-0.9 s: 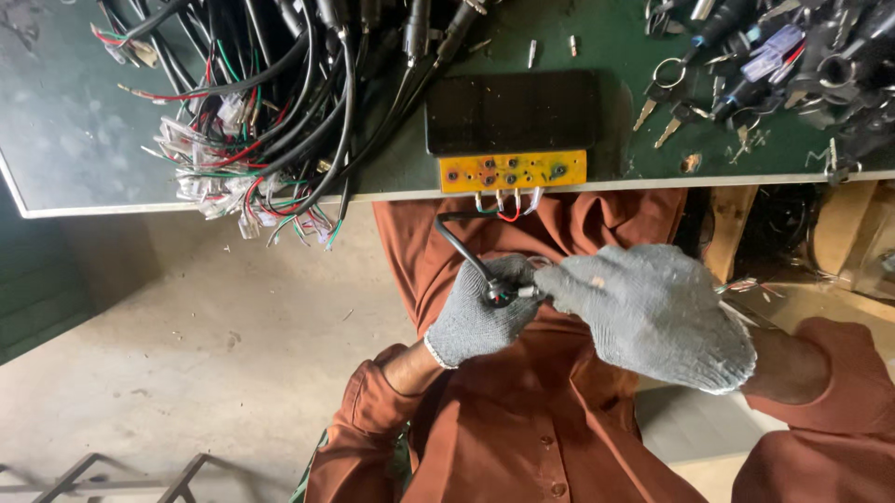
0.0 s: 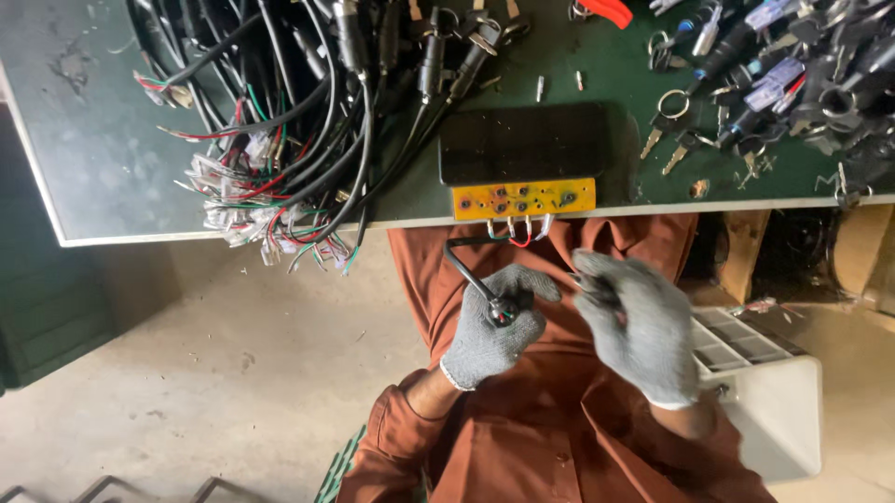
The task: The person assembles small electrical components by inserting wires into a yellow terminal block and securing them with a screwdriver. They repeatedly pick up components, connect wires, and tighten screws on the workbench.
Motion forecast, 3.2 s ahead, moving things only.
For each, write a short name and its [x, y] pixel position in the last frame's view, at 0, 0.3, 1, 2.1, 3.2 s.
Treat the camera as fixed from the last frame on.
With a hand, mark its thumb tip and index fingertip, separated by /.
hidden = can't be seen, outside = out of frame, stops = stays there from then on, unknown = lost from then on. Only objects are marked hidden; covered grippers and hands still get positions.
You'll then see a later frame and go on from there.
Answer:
black ignition switch with cable: [501, 310] [511, 314] [529, 324] [516, 319] [520, 321]
small key on a ring: [592, 288] [554, 317] [551, 330] [575, 325] [549, 323]
left hand: [535, 319]/[551, 300] [540, 325]/[558, 304] [554, 340]/[558, 325] [550, 329]/[557, 305] [562, 332]/[561, 323]
right hand: [585, 292]/[593, 255] [576, 312]/[559, 295] [606, 340]/[554, 299] [607, 329]/[582, 315] [604, 321]/[554, 296]

